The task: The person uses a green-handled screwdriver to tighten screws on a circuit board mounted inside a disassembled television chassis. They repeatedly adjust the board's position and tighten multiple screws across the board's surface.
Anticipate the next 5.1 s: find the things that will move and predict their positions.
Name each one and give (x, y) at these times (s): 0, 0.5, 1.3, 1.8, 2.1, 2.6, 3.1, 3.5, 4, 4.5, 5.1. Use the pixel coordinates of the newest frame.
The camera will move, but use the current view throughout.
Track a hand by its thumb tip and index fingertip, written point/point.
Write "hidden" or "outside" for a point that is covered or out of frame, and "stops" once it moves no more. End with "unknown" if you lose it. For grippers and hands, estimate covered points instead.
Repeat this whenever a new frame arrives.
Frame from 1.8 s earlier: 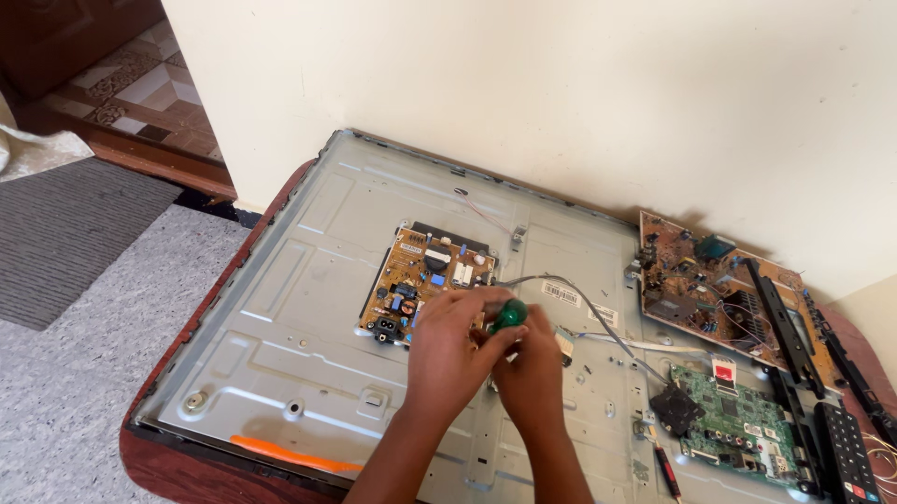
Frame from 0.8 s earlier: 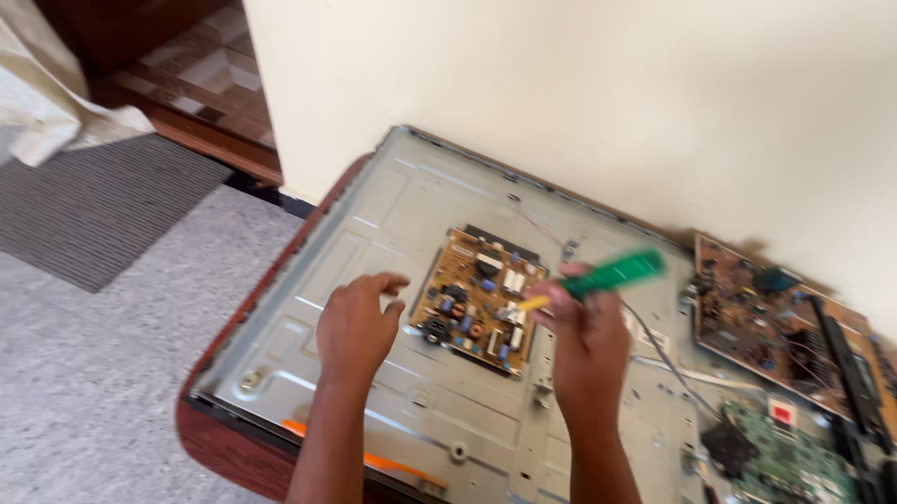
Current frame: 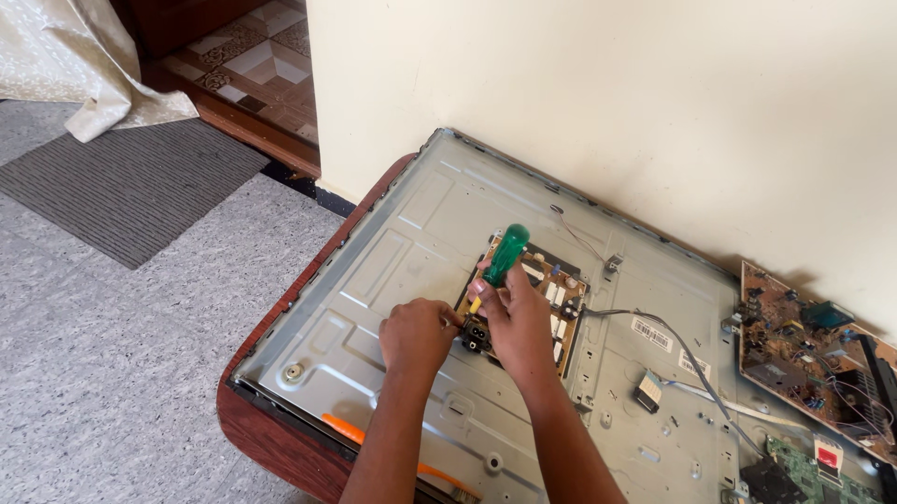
left hand: (453, 332)/(456, 327) (454, 329)/(456, 328) (453, 329)/(457, 327) (452, 329)/(456, 327) (452, 332)/(455, 327) (452, 330)/(457, 327) (500, 288)/(491, 250) (511, 288)/(503, 248) (504, 281)/(494, 240) (506, 285)/(495, 250) (511, 285)/(497, 250)
right hand: (477, 280)/(483, 267) (478, 287)/(485, 273) (471, 295)/(484, 281) (473, 296)/(489, 280) (471, 297)/(487, 283) (470, 294)/(488, 279) (477, 307)/(481, 283) (488, 291)/(497, 265) (492, 305)/(510, 238) (484, 309)/(495, 272) (482, 303)/(484, 284)

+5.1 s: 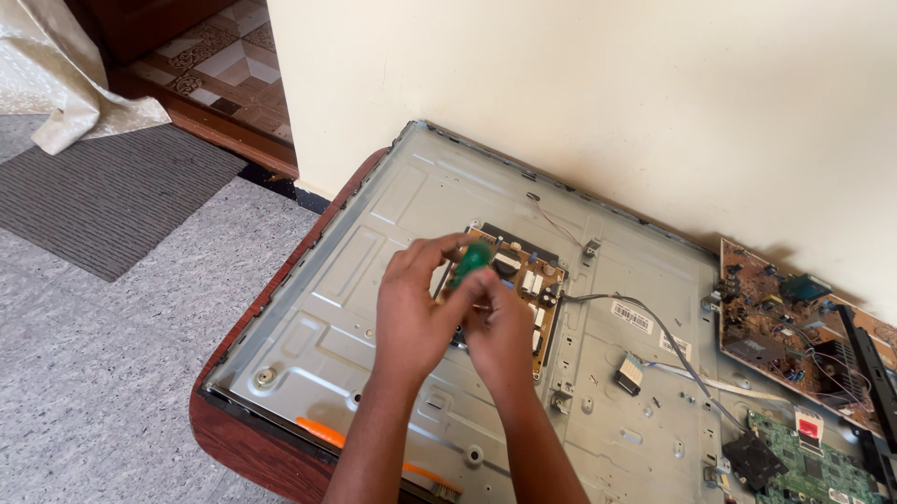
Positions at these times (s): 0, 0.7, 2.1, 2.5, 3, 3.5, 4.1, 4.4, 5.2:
green-handled screwdriver: (468, 266) (456, 258) (474, 282) (663, 324) (722, 399) (706, 405) (606, 270) (511, 229) (498, 226)
left hand: (483, 275)/(468, 241) (466, 265)/(459, 225) (485, 298)/(475, 260) (478, 318)/(459, 284) (468, 333)/(454, 307) (466, 322)/(448, 306) (463, 319)/(448, 305) stops
right hand: (460, 296)/(461, 276) (449, 290)/(451, 262) (460, 310)/(465, 290) (626, 327)/(636, 306) (695, 391)/(708, 396) (691, 397)/(698, 391) (576, 272)/(577, 273) (489, 239)/(490, 231) (479, 230)/(486, 230)

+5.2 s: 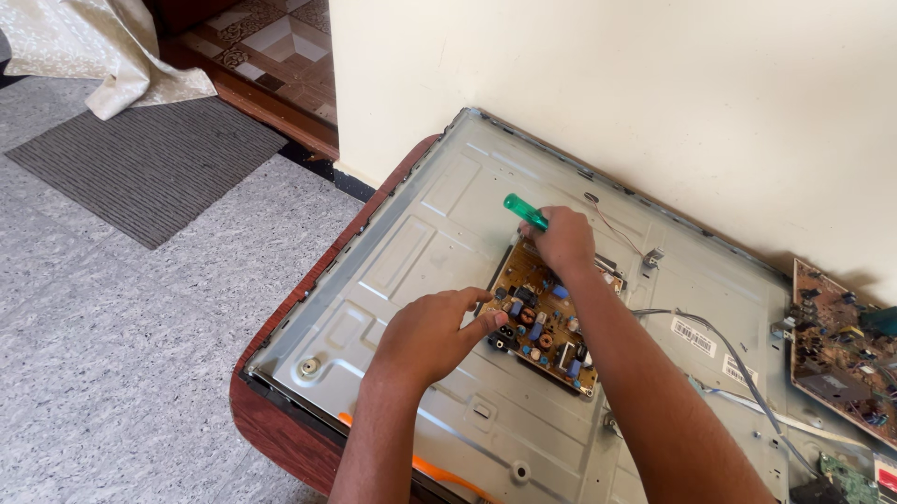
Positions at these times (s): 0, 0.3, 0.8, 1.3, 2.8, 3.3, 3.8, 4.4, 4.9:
green-handled screwdriver: (542, 224) (542, 223) (538, 225) (540, 228) (580, 173) (563, 181) (562, 180) (589, 178) (604, 193)
left hand: (506, 317)/(487, 302) (505, 317)/(487, 303) (504, 316)/(486, 305) (503, 317)/(486, 304) (504, 318)/(485, 305) (505, 319)/(485, 304) (506, 318)/(486, 306) (504, 317)/(486, 306) (490, 263)/(490, 244)
right hand: (522, 227)/(529, 227) (522, 227)/(532, 228) (520, 233)/(528, 230) (523, 236)/(525, 231) (565, 161)/(574, 159) (543, 171)/(562, 166) (546, 179)/(570, 157) (572, 170)/(583, 162) (598, 198)/(641, 166)

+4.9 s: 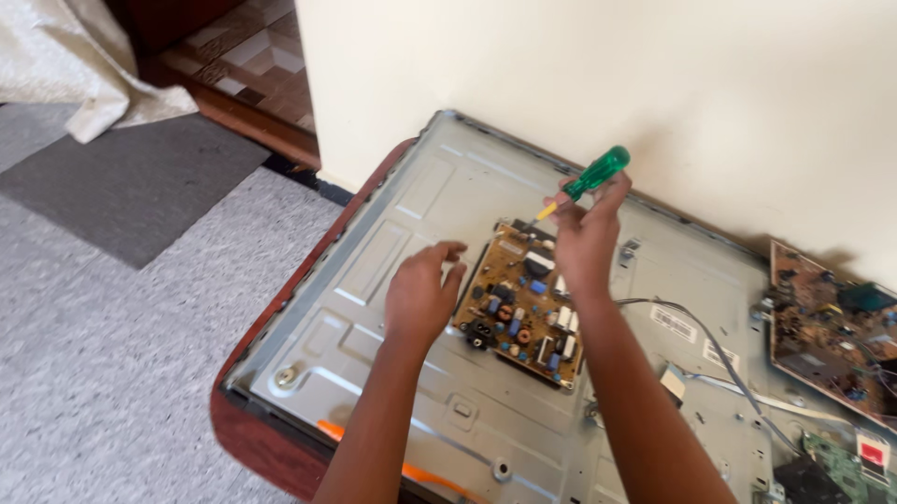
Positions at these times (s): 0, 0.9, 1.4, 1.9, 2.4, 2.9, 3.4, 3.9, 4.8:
green-handled screwdriver: (576, 189) (558, 186) (547, 185) (544, 177) (537, 172) (542, 170) (540, 177) (522, 177) (524, 174)
left hand: (465, 264)/(465, 245) (497, 233)/(497, 225) (497, 232)/(498, 223) (493, 227)/(496, 226) (491, 227)/(495, 226) (494, 230)/(496, 224) (491, 228)/(496, 224) (485, 224)/(492, 218) (481, 223)/(489, 212)
right hand: (571, 194)/(611, 161) (550, 190)/(585, 163) (536, 187)/(575, 160) (526, 180)/(570, 152) (518, 176)/(562, 148) (522, 169)/(549, 157) (557, 142)/(557, 106) (536, 131)/(530, 114) (537, 132)/(529, 113)

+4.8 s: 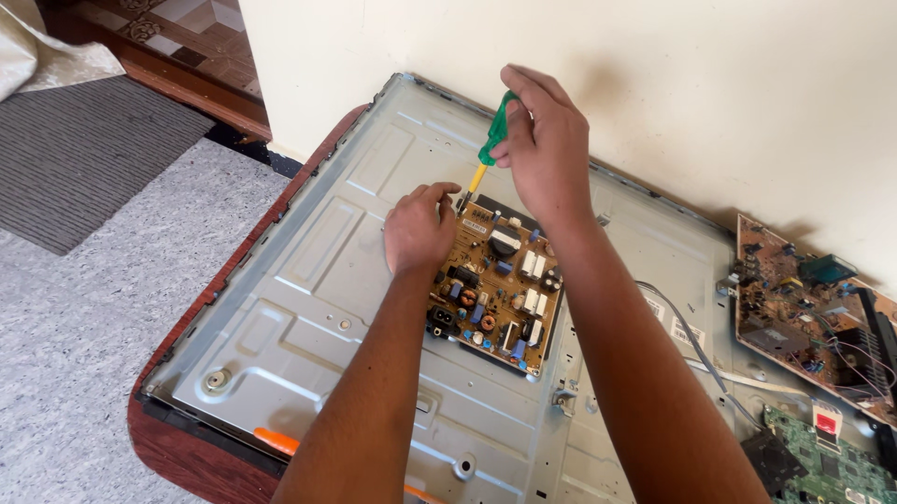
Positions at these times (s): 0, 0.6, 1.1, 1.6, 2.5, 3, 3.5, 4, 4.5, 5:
green-handled screwdriver: (491, 148) (492, 154) (507, 152) (491, 144) (481, 155) (501, 161) (496, 151) (483, 165) (479, 155) (483, 142)
left hand: (445, 203)/(455, 190) (445, 204)/(455, 194) (450, 192)/(455, 172) (502, 154)/(482, 135) (490, 153)/(484, 145) (511, 171)/(497, 144) (498, 173)/(487, 137) (474, 193)/(480, 164) (487, 168)/(474, 157) (491, 169)/(476, 139)
right hand: (504, 100)/(496, 76) (497, 108)/(493, 94) (503, 114)/(517, 100) (497, 106)/(510, 121) (486, 113)/(517, 142) (503, 121)/(540, 143) (502, 117)/(521, 134) (492, 155)/(501, 130) (474, 116)/(506, 143) (477, 114)/(493, 106)

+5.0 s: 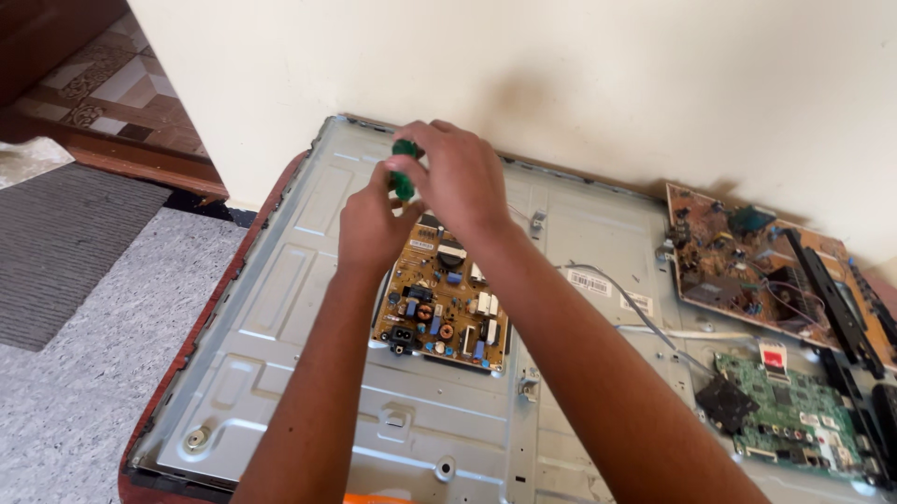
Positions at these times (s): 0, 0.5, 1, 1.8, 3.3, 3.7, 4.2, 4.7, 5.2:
green-handled screwdriver: (402, 181) (396, 197) (419, 181) outside (785, 458) (727, 439) (634, 404) (560, 399) (547, 402)
left hand: (418, 201)/(400, 176) (413, 214)/(403, 189) (421, 201)/(419, 172) (648, 401)/(650, 383) (450, 443)/(434, 421) (444, 452)/(429, 434) (419, 366)/(402, 350) (425, 354)/(422, 331) (435, 353)/(436, 339)
right hand: (387, 161)/(400, 150) (391, 184)/(394, 149) (419, 189)/(443, 145) outside (799, 441)/(803, 429) (703, 446)/(749, 415) (621, 423)/(619, 388) (545, 403)/(553, 378) (533, 405)/(539, 380)

